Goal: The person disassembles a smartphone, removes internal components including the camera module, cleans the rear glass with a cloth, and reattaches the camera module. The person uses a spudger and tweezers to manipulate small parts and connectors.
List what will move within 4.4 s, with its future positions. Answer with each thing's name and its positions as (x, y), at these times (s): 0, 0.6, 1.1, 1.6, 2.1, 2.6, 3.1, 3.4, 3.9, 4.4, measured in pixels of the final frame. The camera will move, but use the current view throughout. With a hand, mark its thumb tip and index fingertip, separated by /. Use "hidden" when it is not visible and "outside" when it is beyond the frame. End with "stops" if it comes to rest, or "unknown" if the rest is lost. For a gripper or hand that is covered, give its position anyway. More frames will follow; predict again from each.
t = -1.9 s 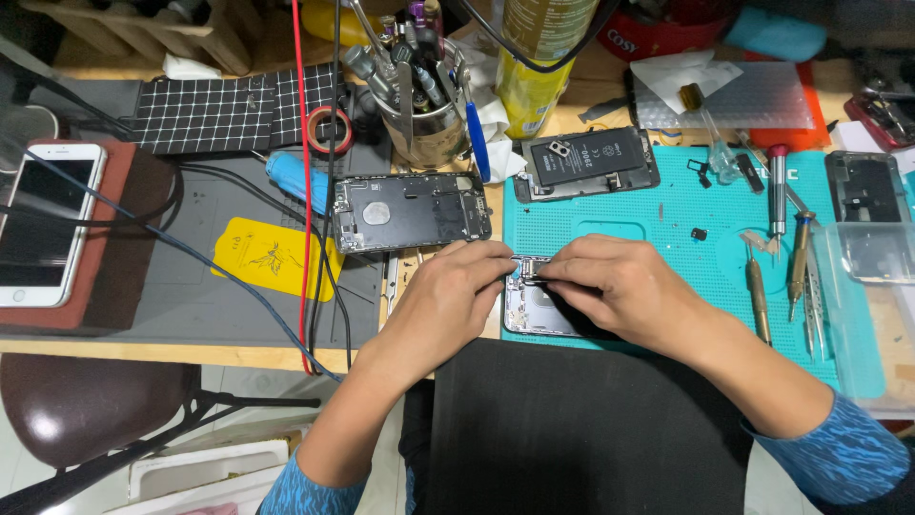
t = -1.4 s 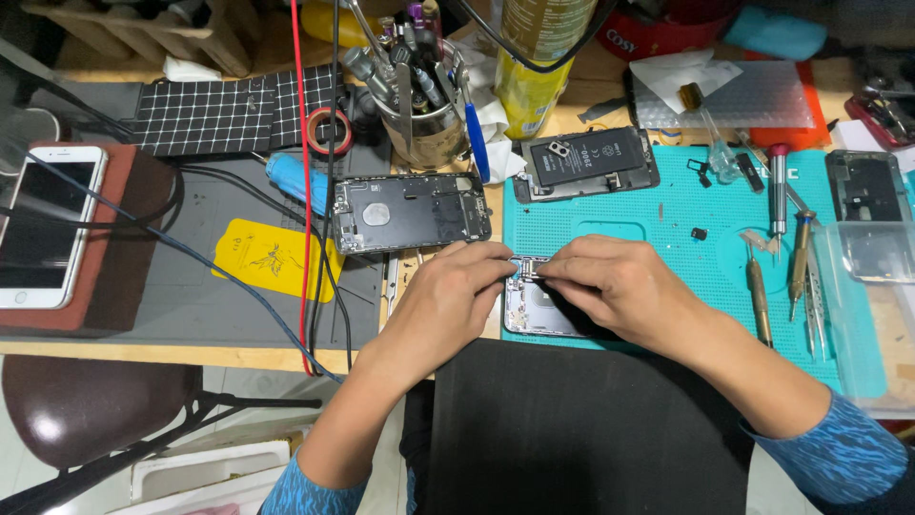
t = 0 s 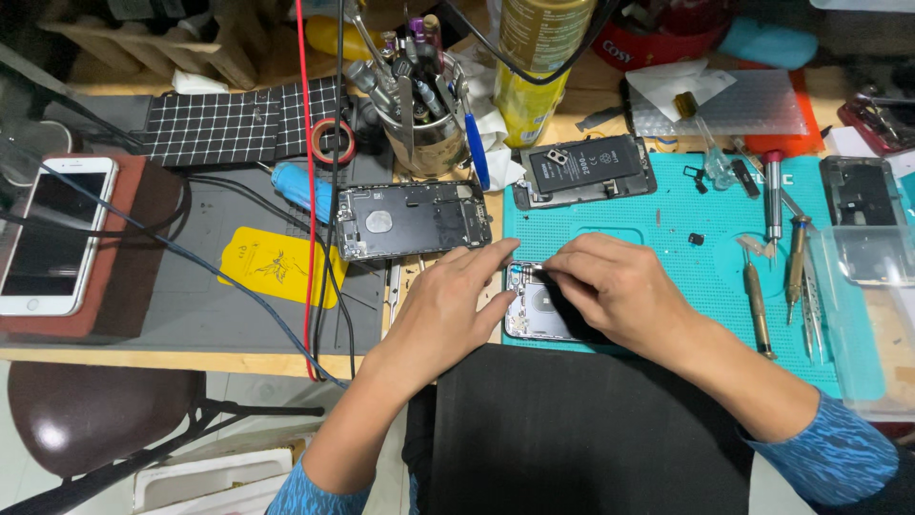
black iPhone rear housing: (563, 305) (566, 301) (567, 296) (576, 292) (573, 288) (586, 244) (552, 187) (570, 207) (550, 269) (472, 214)
curved metal tweezers: hidden hidden hidden (588, 252) (602, 229) (651, 184) (657, 195) (692, 202) (680, 224) hidden
tiny blue film piece: (515, 267) (521, 253) hidden hidden hidden (469, 268) hidden hidden hidden hidden
left hand: (511, 294)/(512, 243) (493, 266)/(498, 226) (487, 265)/(488, 235) (447, 257)/(445, 248) (448, 254)/(447, 247) (467, 278)/(467, 269) (529, 205)/(531, 201) (536, 216)/(501, 246) (516, 263)/(496, 289) (426, 183)/(488, 172)
right hand: (554, 279)/(550, 265) (556, 264)/(554, 251) (525, 285)/(509, 260) (583, 265)/(587, 250) (576, 264)/(597, 257) (613, 216)/(618, 219) (610, 188)/(610, 186) (639, 204)/(637, 182) (624, 225)/(620, 219) (583, 257)/(575, 239)

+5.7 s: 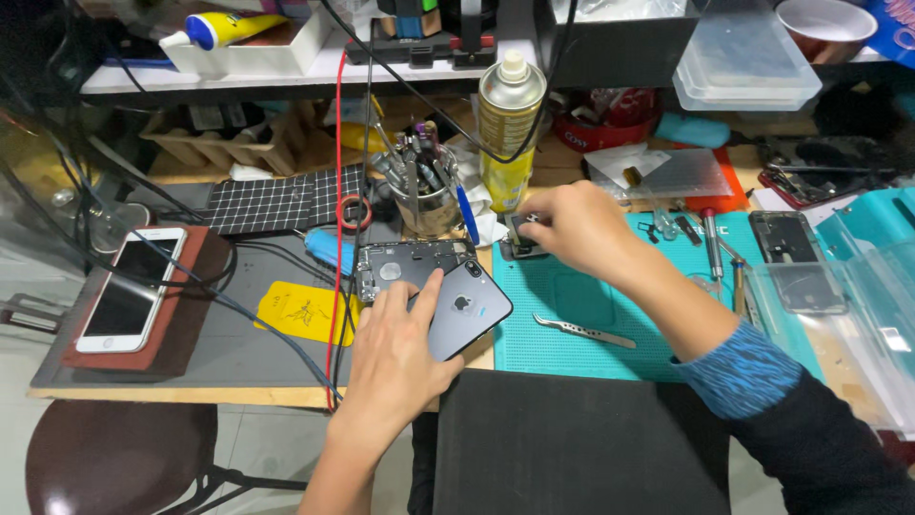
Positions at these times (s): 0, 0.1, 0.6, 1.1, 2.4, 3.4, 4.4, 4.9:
black iPhone rear housing: (446, 315) (441, 314) (448, 310) (496, 303) (470, 264) (546, 308) (543, 340) (529, 344)
white cleaning cloth: (490, 229) (489, 228) (507, 203) (536, 249) hidden (595, 273) (600, 305) (657, 320)
left hand: (456, 357)/(437, 271) (452, 357)/(431, 273) (457, 353)/(435, 262) (495, 348)/(487, 247) (478, 301)/(452, 215) (548, 356)/(537, 260) (546, 382)/(543, 287) (533, 393)/(528, 291)
right hand: (524, 231)/(522, 214) (504, 232)/(506, 216) (524, 200)/(531, 192) (548, 271)/(533, 249) (511, 66)/(505, 55) (585, 262)/(584, 245) (602, 314)/(595, 292) (661, 308)/(655, 292)

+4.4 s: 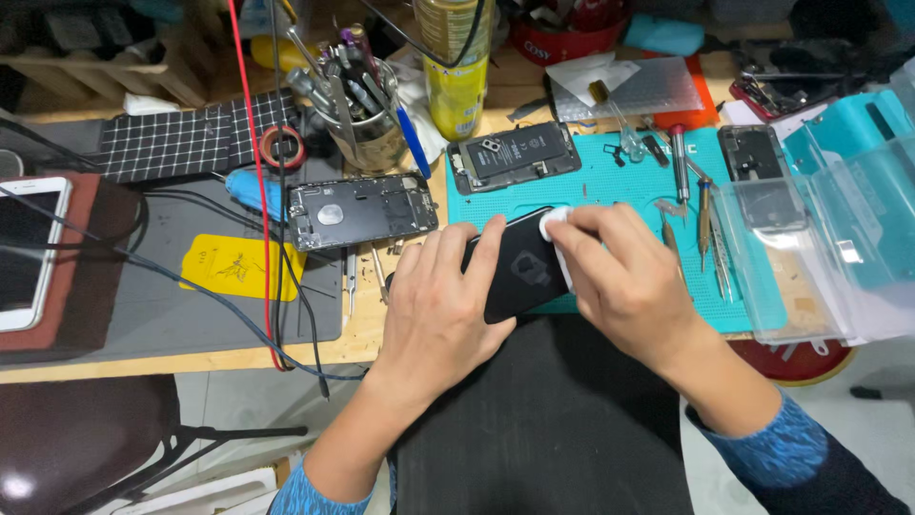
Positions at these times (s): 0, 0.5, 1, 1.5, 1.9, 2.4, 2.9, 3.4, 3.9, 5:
black iPhone rear housing: (500, 275) (485, 280) (486, 292) (494, 298) (495, 299) (493, 300) (488, 293) (446, 258) (464, 240) (277, 237)
white cleaning cloth: (558, 233) (617, 246) (625, 259) (619, 267) (571, 269) (575, 274) (577, 236) (624, 200) (534, 211) (347, 179)
small black flex strip: hidden hidden (615, 265) hidden hidden hidden hidden hidden (548, 226) hidden
left hand: (506, 318)/(498, 217) (492, 329)/(481, 223) (489, 355)/(483, 231) (491, 360)/(493, 237) (502, 354)/(513, 237) (493, 355)/(512, 245) (491, 347)/(505, 237) (482, 318)/(463, 210) (465, 257)/(508, 207) (282, 249)/(301, 178)
right hand: (561, 243)/(553, 220) (622, 232)/(617, 216) (620, 235)/(601, 230) (611, 246)/(601, 236) (563, 252)/(560, 229) (564, 255)/(558, 235) (582, 213)/(579, 208) (659, 163)/(623, 180) (562, 229)/(564, 202) (456, 214)/(454, 210)

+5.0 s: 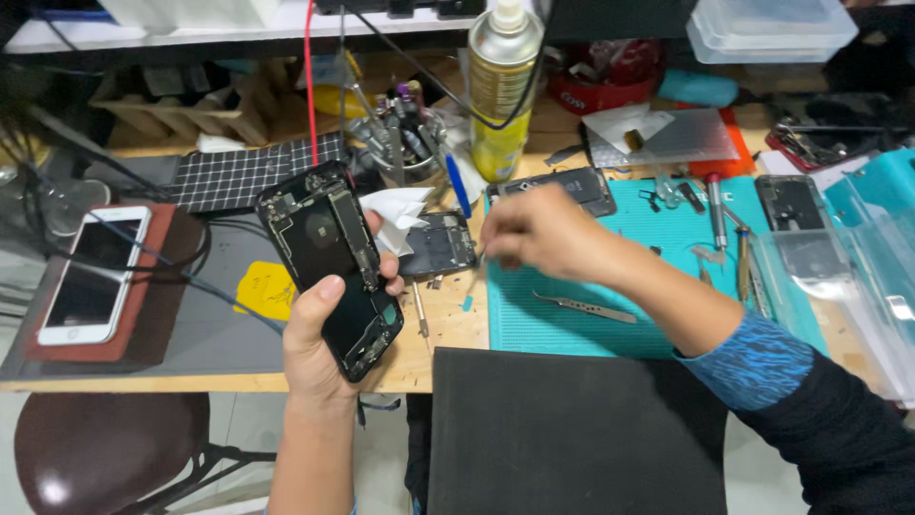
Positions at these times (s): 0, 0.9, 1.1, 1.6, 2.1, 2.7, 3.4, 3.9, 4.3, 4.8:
black iPhone rear housing: (330, 269) (524, 275) (541, 296) (526, 303) (522, 302) (519, 324) stops
white cleaning cloth: (396, 217) (617, 194) (592, 262) (575, 260) (642, 232) (642, 265) (580, 291) (635, 301) (640, 292) (640, 294)
left hand: (336, 280)/(354, 215) (534, 326)/(523, 234) (542, 347)/(537, 240) (528, 354)/(538, 250) (518, 356)/(514, 245) (517, 387)/(519, 270) (516, 384)/(519, 271) (517, 379)/(516, 271) (519, 377)/(521, 263) (518, 382)/(522, 266)
right hand: (492, 251)/(489, 247) (634, 188)/(620, 180) (611, 257)/(617, 244) (600, 250)/(590, 240) (654, 238)/(664, 230) (636, 278)/(637, 264) (593, 324)/(583, 294) (634, 307)/(628, 294) stops

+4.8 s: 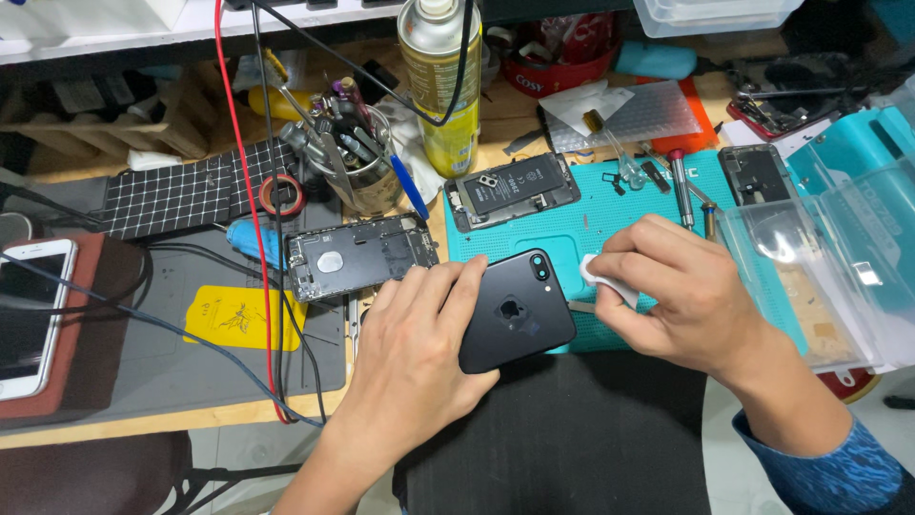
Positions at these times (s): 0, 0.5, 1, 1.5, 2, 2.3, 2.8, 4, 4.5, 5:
white cleaning cloth: (603, 276) (599, 280) (596, 279) (552, 275) (547, 263) (553, 269) (545, 252) (497, 257) (641, 199) (669, 241)
left hand: (489, 377)/(479, 258) (488, 379)/(478, 260) (485, 379)/(476, 261) (485, 375)/(479, 261) (480, 376)/(477, 264) (484, 377)/(484, 268) (485, 370)/(479, 258) (494, 353)/(474, 225) (482, 361)/(445, 221) (486, 383)/(460, 236)
right hand: (603, 286)/(595, 271) (602, 290)/(592, 275) (598, 287)/(589, 274) (547, 291)/(547, 267) (541, 271)/(534, 257) (543, 284)/(537, 265) (552, 263)/(545, 239) (512, 307)/(490, 278) (641, 207)/(647, 196) (644, 249)/(663, 240)

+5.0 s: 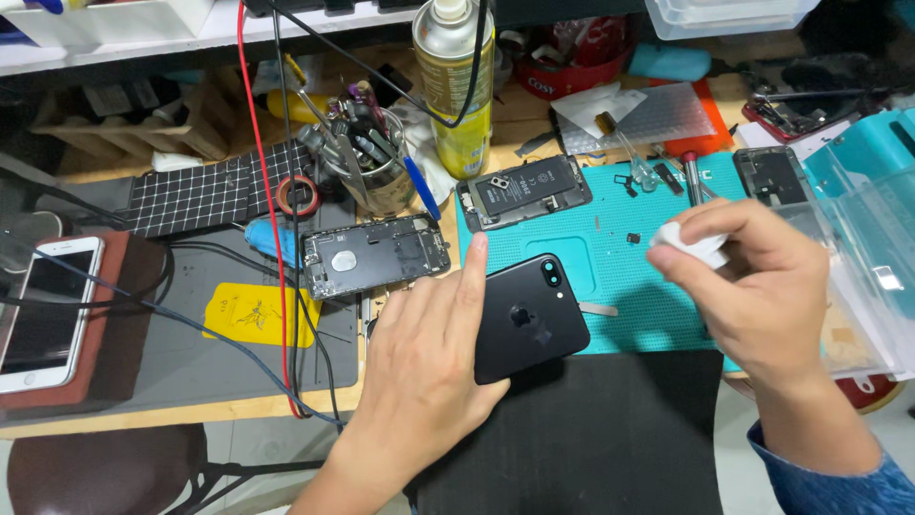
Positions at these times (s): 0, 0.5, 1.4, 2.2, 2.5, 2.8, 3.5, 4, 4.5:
black iPhone rear housing: (497, 323) (494, 326) (499, 344) (501, 354) (502, 351) (502, 351) (498, 354) (497, 354) (373, 278)
white cleaning cloth: (686, 245) (633, 253) (605, 277) (592, 284) (589, 285) (589, 286) (584, 286) (582, 286) (643, 274)
left hand: (499, 384)/(476, 237) (496, 383)/(485, 246) (502, 406)/(484, 254) (504, 420)/(499, 287) (503, 411)/(502, 289) (504, 416)/(501, 290) (501, 415)/(499, 291) (503, 418)/(497, 291) (420, 291)/(384, 210)
right hand: (660, 253)/(681, 244) (630, 263)/(624, 246) (608, 287)/(598, 271) (593, 297)/(581, 284) (591, 299)/(579, 287) (588, 299)/(579, 286) (586, 299)/(573, 290) (583, 299)/(571, 290) (631, 280)/(640, 254)

